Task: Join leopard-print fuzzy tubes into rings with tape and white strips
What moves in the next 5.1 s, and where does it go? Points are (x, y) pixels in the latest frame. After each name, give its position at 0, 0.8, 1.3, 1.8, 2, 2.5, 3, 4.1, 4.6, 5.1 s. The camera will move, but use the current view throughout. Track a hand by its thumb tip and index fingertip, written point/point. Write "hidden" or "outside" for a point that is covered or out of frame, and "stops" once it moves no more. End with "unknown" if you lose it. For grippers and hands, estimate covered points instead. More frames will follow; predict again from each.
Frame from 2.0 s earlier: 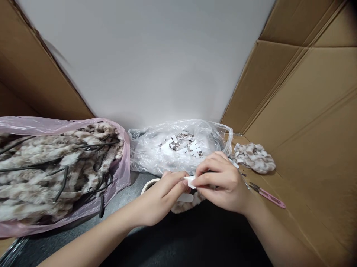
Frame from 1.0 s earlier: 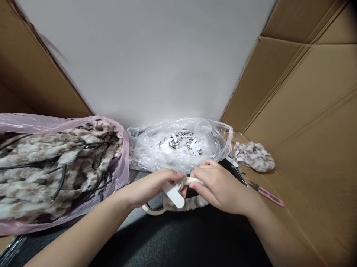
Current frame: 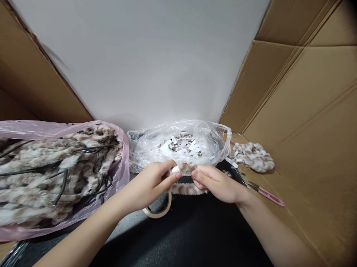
leopard-print fuzzy ring with white tag: (187, 180) (187, 182) (190, 182) (189, 176) (186, 173) (227, 146) (253, 155) (250, 154) (249, 156) (259, 158)
left hand: (182, 172)/(173, 181) (185, 184)/(173, 195) (183, 183)/(170, 196) (178, 182)/(171, 183) (172, 177)/(171, 176) (174, 169)/(177, 162) (175, 171)/(175, 170) (171, 173)/(174, 167) (175, 174)/(177, 157) (159, 163)/(158, 158)
right hand: (190, 172)/(201, 186) (190, 191)/(195, 187) (197, 183)/(209, 193) (197, 178)/(198, 181) (196, 181)/(198, 178) (231, 143)/(231, 144) (246, 156)/(252, 156) (243, 164)/(245, 159) (241, 153)/(246, 149) (213, 153)/(212, 149)

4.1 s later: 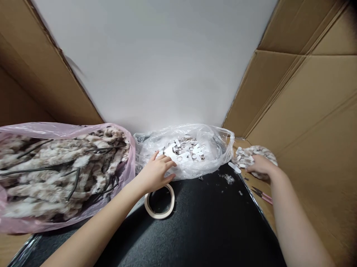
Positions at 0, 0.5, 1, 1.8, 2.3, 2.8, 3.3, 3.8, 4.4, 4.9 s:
leopard-print fuzzy tube: hidden hidden hidden hidden (3, 110) (148, 183) (148, 182) (134, 180) (144, 207) (154, 210)
left hand: (175, 175)/(177, 170) (178, 176)/(181, 160) (164, 165)/(163, 160) (98, 149)/(106, 144) (18, 112)/(51, 121) (129, 142)/(128, 157) (111, 137)/(110, 155) (73, 126)/(71, 153) (162, 155)/(145, 172) (183, 179)/(169, 192)
right hand: (246, 169)/(248, 164) (245, 157)/(249, 153) (216, 156)/(215, 153) (216, 156)/(214, 155) (214, 158)/(213, 157) (167, 219)/(158, 199) (166, 208)/(169, 217) (162, 219)/(170, 220) (160, 243)/(166, 237) (190, 178)/(185, 168)

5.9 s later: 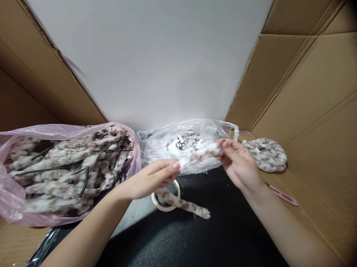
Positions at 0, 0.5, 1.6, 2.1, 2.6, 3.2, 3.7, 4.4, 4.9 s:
leopard-print fuzzy tube: (165, 185) (210, 148) (228, 143) (230, 134) (208, 130) (183, 198) (170, 202) (182, 198) (182, 198)
left hand: (181, 165)/(169, 181) (169, 167)/(156, 179) (181, 162)/(168, 179) (162, 144)/(150, 162) (126, 126)/(117, 143) (170, 153)/(154, 160) (187, 169)/(184, 173) (195, 183)/(189, 182) (188, 181)/(189, 183)

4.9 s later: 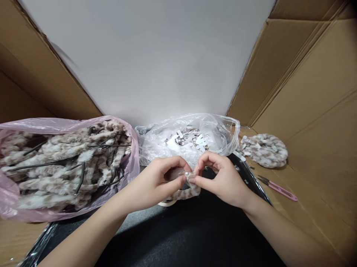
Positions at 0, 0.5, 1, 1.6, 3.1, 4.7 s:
leopard-print fuzzy tube: (181, 194) (181, 194) (182, 194) (181, 195) (184, 217) (183, 207)
left hand: (187, 177)/(188, 179) (188, 176)/(188, 182) (184, 176)/(185, 180) (184, 176)/(182, 187) (187, 197)/(182, 202) (183, 190)/(195, 169)
right hand: (190, 179)/(199, 174) (190, 179)/(198, 176) (188, 179)/(195, 176) (185, 183)/(195, 192) (188, 200)/(207, 210) (188, 190)/(185, 185)

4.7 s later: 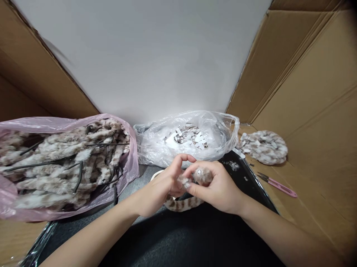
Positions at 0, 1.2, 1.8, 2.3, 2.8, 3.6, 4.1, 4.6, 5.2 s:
leopard-print fuzzy tube: (181, 205) (181, 202) (189, 184) (182, 193) (180, 198) (186, 146) (190, 157) (187, 184) (190, 194)
left hand: (181, 188)/(194, 166) (184, 184)/(195, 168) (188, 160)/(181, 176) (191, 165)/(187, 181) (190, 166)/(190, 178) (114, 124)/(109, 136) (134, 128)/(121, 148) (178, 163)/(168, 178) (183, 175)/(172, 188)
right hand: (186, 188)/(183, 182) (187, 187)/(182, 184) (212, 143)/(212, 144) (195, 163)/(196, 158) (189, 167)/(184, 164) (251, 115)/(255, 126) (253, 115)/(257, 130) (209, 168)/(209, 173) (203, 177)/(209, 182)

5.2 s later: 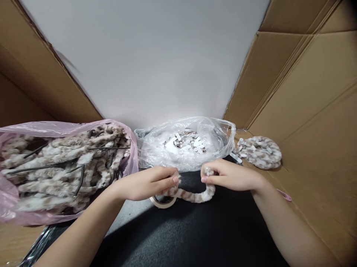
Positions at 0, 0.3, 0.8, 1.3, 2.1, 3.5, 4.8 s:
leopard-print fuzzy tube: (189, 197) (186, 195) (153, 208) (164, 199) (164, 199) (171, 203) (167, 199)
small metal clip with white strip: hidden hidden hidden hidden (198, 149) (193, 177) (193, 167)
left hand: (182, 178)/(172, 190) (187, 167)/(188, 173) (199, 186)/(198, 167) (195, 170)/(195, 185) (200, 183)/(199, 178) (192, 169)/(191, 179) (193, 167)/(193, 181)
right hand: (201, 180)/(207, 185) (195, 181)/(200, 185) (191, 175)/(190, 175) (198, 158)/(199, 156) (199, 154)/(196, 150) (192, 172)/(191, 162) (197, 163)/(198, 158)

